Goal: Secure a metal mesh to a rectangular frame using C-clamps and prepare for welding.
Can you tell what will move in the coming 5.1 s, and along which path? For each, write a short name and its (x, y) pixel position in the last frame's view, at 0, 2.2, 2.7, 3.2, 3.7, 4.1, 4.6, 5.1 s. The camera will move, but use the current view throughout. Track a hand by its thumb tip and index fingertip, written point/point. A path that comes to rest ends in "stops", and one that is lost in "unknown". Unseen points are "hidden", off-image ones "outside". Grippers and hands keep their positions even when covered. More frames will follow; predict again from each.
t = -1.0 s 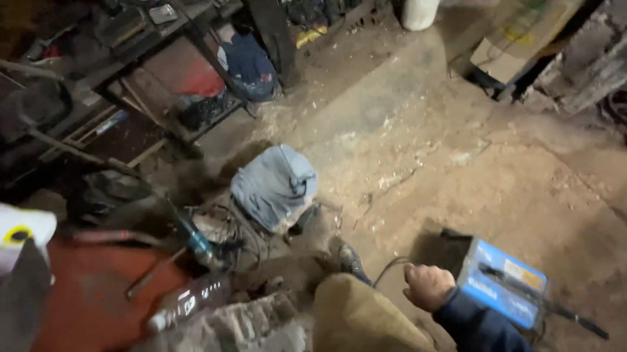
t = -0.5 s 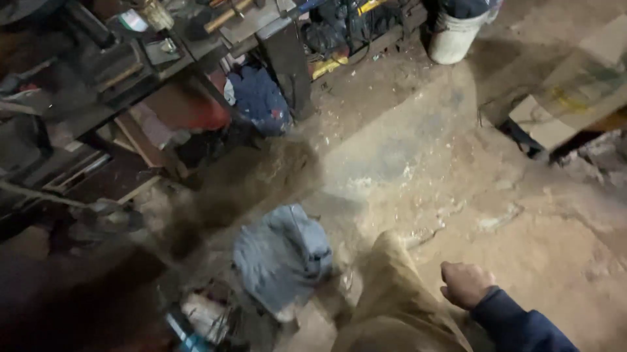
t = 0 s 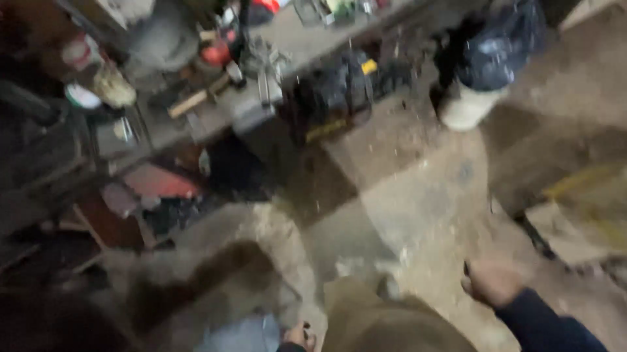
dark green C-clamp: (306, 330) (591, 253) outside hidden hidden hidden hidden hidden
left hand: (317, 323)/(310, 312) (591, 257)/(588, 253) outside unknown
right hand: (469, 287)/(478, 283) outside outside unknown

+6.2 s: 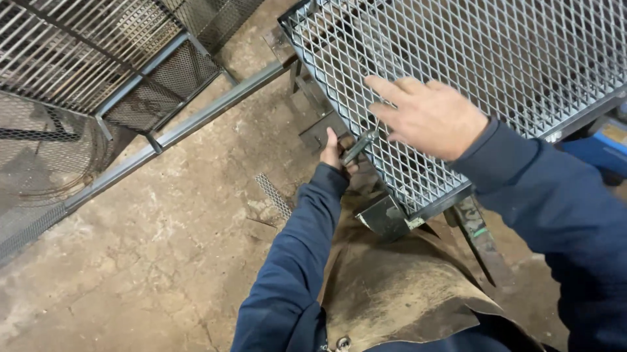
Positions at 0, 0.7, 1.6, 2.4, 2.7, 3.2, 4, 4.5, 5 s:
left hand: (328, 129)/(357, 140) (325, 126)/(356, 139) (324, 128)/(356, 142) (324, 129)/(359, 145) (324, 128)/(357, 144) (324, 127)/(355, 144) (354, 142)/(345, 148) (366, 148)/(352, 156) (364, 145)/(356, 145)
right hand: (393, 146)/(372, 104) (372, 172)/(341, 129) (403, 195)/(425, 171) (395, 130)/(384, 107) (389, 182)/(396, 166) (360, 134)/(343, 122) (375, 145)/(384, 102) (362, 141)/(373, 104) (347, 146)/(331, 127)

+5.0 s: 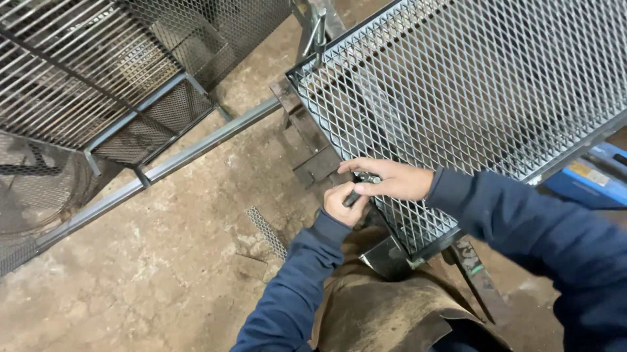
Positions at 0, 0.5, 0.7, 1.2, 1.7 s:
dark green C-clamp: (357, 190) (354, 188) (355, 188) (348, 189) (340, 186)
left hand: (368, 192)/(361, 192) (365, 192)/(356, 194) (370, 188)/(358, 196) (367, 189)/(353, 200) (369, 224)/(360, 224)
right hand: (356, 196)/(339, 176) (361, 172)/(352, 164) (400, 192)/(405, 172) (409, 236)/(428, 206) (413, 249)/(434, 223)

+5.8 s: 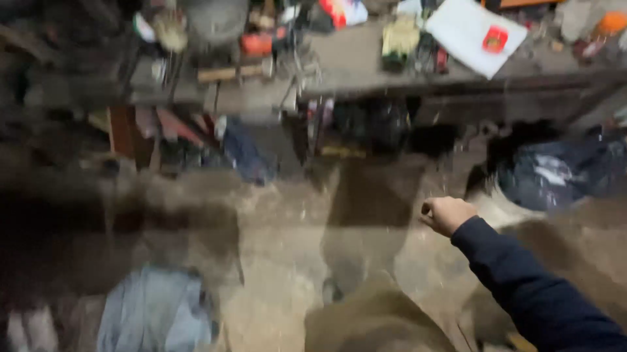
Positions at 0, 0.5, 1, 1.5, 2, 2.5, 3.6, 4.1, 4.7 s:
yellow leather work glove: (400, 39) (400, 39) (402, 34) (373, 0) (337, 129) (320, 158) (326, 178) (339, 143) (399, 29)
yellow leather work glove: hidden hidden hidden (392, 28) (392, 28) (392, 28) (392, 28) (392, 28) (392, 9)
right hand: (421, 220)/(427, 211) (393, 61)/(396, 49) (396, 51)/(397, 47) outside (335, 90)/(332, 72) (329, 151)/(331, 143) (331, 205)/(324, 196) (323, 165)/(308, 138) (351, 58)/(342, 39)

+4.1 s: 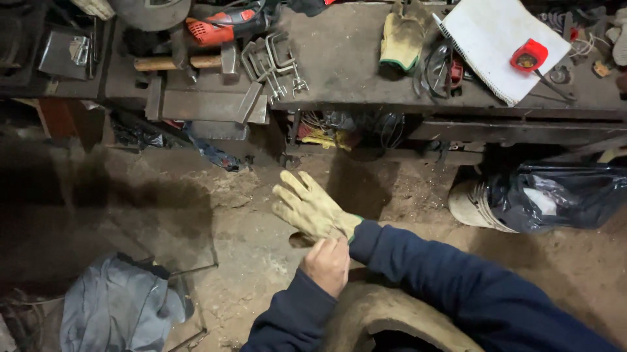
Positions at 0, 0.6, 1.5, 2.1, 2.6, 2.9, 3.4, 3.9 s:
yellow leather work glove: (313, 209) (411, 54) (361, 156) (237, 203) (226, 336) (242, 345) outside outside
yellow leather work glove: (404, 37) (405, 14) (299, 179) (250, 264) (211, 345) outside outside outside
left hand: (346, 252)/(345, 239) (346, 224)/(346, 215) (281, 186)/(279, 180) (208, 276)/(190, 270) (235, 336)/(226, 322) outside/(214, 349) outside outside
right hand: (291, 241)/(274, 207) (338, 98)/(327, 72) (311, 163)/(308, 150) (209, 214)/(217, 234) (229, 334)/(239, 329) (244, 347)/(243, 348) outside outside

